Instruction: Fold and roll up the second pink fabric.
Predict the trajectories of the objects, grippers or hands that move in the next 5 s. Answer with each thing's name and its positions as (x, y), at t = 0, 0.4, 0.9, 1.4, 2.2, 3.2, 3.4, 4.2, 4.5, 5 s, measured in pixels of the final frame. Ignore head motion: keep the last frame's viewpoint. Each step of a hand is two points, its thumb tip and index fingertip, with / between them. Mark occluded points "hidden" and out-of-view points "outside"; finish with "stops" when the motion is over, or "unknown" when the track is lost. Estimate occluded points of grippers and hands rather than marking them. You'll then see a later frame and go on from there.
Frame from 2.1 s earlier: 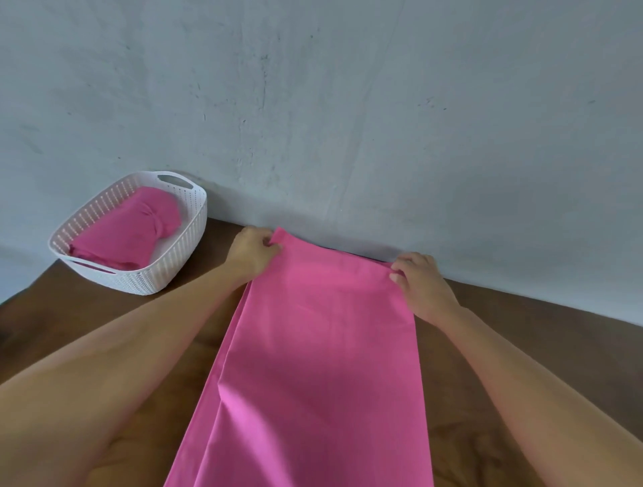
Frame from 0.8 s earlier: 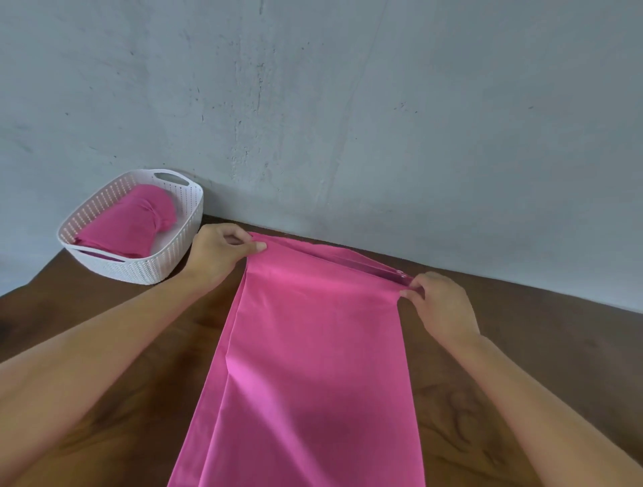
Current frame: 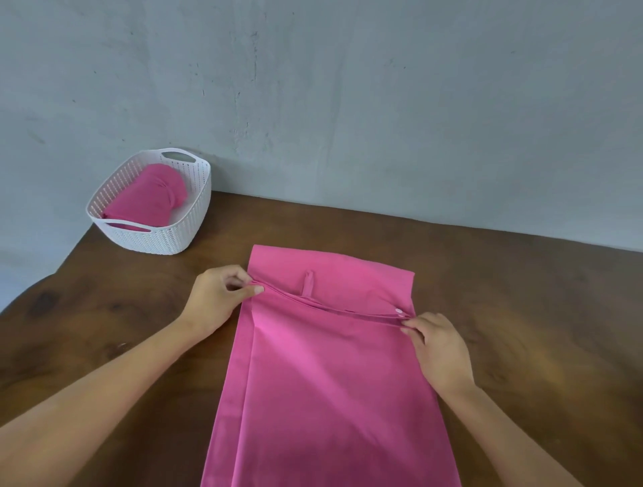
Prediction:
pink fabric with loop and white snap: (330, 377) (340, 417) outside outside outside outside outside (376, 458) (377, 427) (376, 371)
left hand: (264, 290)/(254, 294) (268, 335)/(254, 342) outside outside outside outside (290, 477)/outside (295, 331)/(288, 337) (302, 305)/(294, 309) (312, 258)/(303, 271)
right hand: (407, 332)/(404, 327) (423, 371)/(420, 365) outside outside outside outside (499, 480)/outside (449, 344)/(456, 351) (445, 322)/(457, 334) (439, 277)/(447, 286)

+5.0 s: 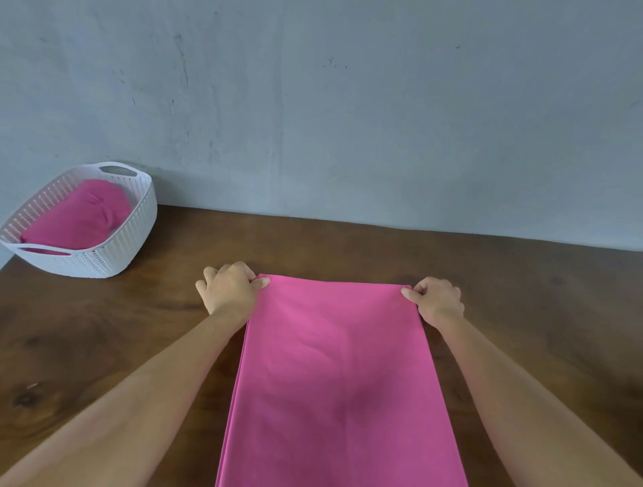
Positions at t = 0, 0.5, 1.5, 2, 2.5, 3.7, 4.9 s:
pink fabric with loop and white snap: (340, 392) (337, 329) (339, 358) (339, 358) (339, 358) (335, 394) (350, 434)
left hand: (265, 273)/(255, 287) (275, 227)/(263, 241) (330, 267)/(303, 248) (357, 297)/(341, 268) (355, 299)/(338, 272) (435, 359)/(441, 353) (425, 361)/(397, 304)
right hand: (403, 287)/(413, 296) (393, 237)/(407, 244) (381, 252)/(392, 234) (390, 299)/(402, 273) (434, 431)/(449, 386) outside outside

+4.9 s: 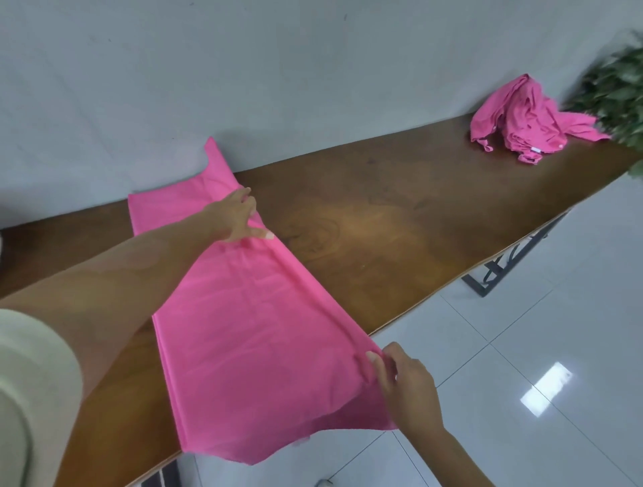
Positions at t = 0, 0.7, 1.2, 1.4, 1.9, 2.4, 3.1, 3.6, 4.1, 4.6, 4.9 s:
pink fabric with loop and white snap: (256, 316) (219, 344) (215, 315) (217, 333) (219, 322) (218, 337) (202, 348) (205, 340) (212, 327) (205, 310) (201, 303)
left hand: (272, 234)/(248, 212) (184, 218)/(161, 211) (154, 281)/(131, 267) (207, 327)/(200, 291) (230, 368)/(229, 315) (236, 365)/(231, 315) (243, 415)/(235, 362) (98, 286)/(81, 290) (107, 267)/(103, 263) (176, 278)/(182, 266) (170, 274)/(177, 262)
right hand: (374, 354)/(385, 373) (251, 459)/(268, 462) outside outside/(257, 483) (295, 433)/(294, 394) (300, 443)/(307, 447) (300, 359)/(292, 349) (256, 316)/(249, 307) (203, 270)/(198, 262) (160, 217)/(156, 214) (142, 228)/(124, 209)

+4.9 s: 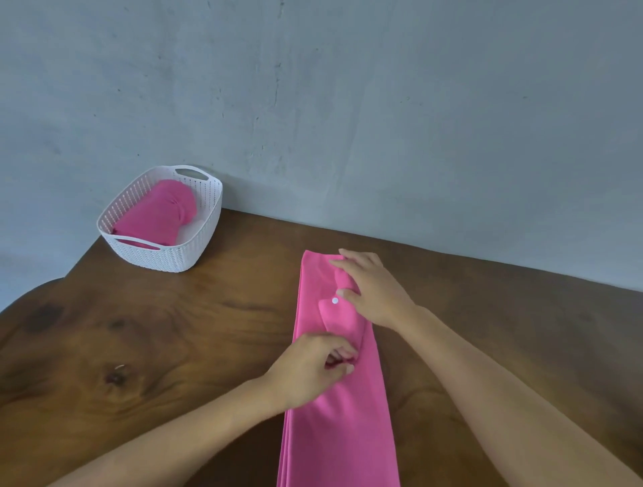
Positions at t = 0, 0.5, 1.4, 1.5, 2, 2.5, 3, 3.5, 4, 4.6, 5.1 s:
pink fabric with loop and white snap: (338, 382) (338, 375) (335, 360) (334, 358) (335, 360) (338, 391) (336, 439) outside outside outside outside
left hand: (351, 364)/(361, 353) (338, 298)/(320, 303) (317, 259)/(305, 260) (318, 261)/(311, 259) (322, 261)/(311, 260) (316, 282)/(307, 279) (295, 349)/(295, 348) (293, 426)/(293, 434) outside outside outside
right hand: (340, 288)/(332, 258) (356, 280)/(351, 267) (369, 267)/(365, 266) (370, 269)/(363, 266) (374, 272)/(368, 268) (382, 290)/(368, 287) (377, 360)/(370, 353) (383, 435)/(376, 432) outside outside outside

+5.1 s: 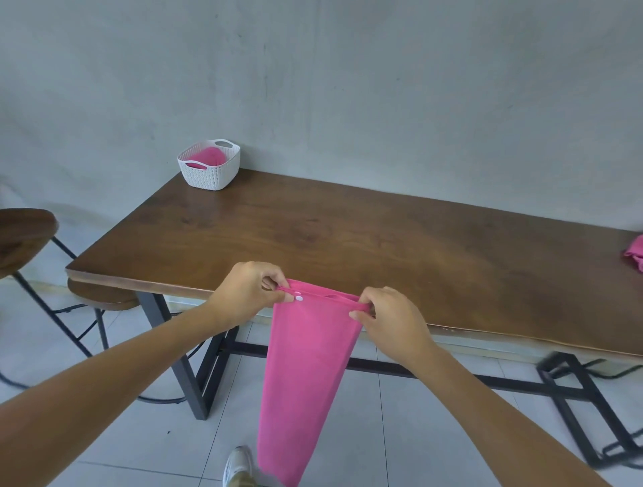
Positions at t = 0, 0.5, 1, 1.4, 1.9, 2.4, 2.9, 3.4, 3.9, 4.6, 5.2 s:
pink fabric with loop and white snap: (303, 377) (308, 352) (314, 321) (319, 312) (328, 285) (333, 262) (337, 233) (336, 227) (340, 257) stops
left hand: (296, 301)/(289, 296) (303, 306)/(291, 296) (299, 282)/(292, 276) (303, 262)/(295, 257) (312, 227)/(300, 224) (322, 208)/(310, 207) (328, 188)/(317, 189) (327, 181)/(313, 185) (343, 199)/(338, 193) (341, 202)/(337, 197) (355, 222)/(358, 209)
right hand: (351, 309)/(362, 312) (357, 305)/(361, 294) (345, 290)/(348, 289) (342, 270)/(348, 269) (344, 232)/(352, 234) (351, 211)/(357, 215) (354, 193)/(365, 200) (355, 185)/(366, 193) (357, 185)/(364, 188) (358, 232)/(361, 222) (362, 273)/(376, 266)

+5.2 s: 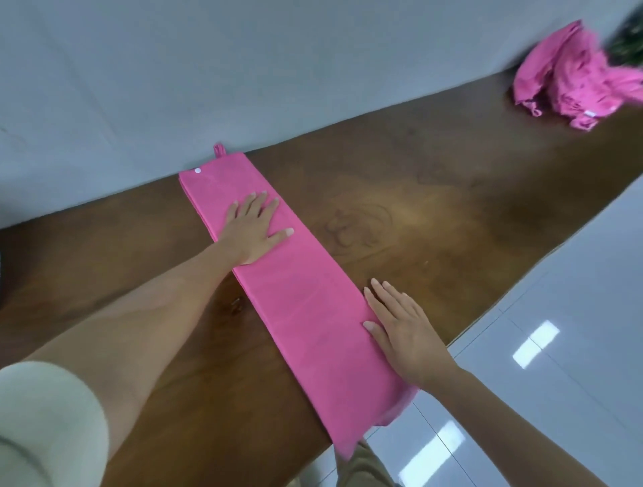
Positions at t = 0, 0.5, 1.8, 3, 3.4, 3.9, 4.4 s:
pink fabric with loop and white snap: (296, 286) (296, 286) (331, 247) (306, 248) stops
left hand: (289, 228)/(274, 198) (289, 226)/(273, 197) (260, 228)/(211, 231) (246, 248)/(228, 222) (145, 269)/(114, 248) (196, 256)/(177, 234) (281, 240)/(264, 218)
right hand: (369, 319)/(368, 288) (392, 336)/(406, 354) (398, 199)/(427, 204) (320, 235)/(321, 209) (299, 237)/(300, 211) (287, 238)/(295, 209) (308, 235)/(309, 207)

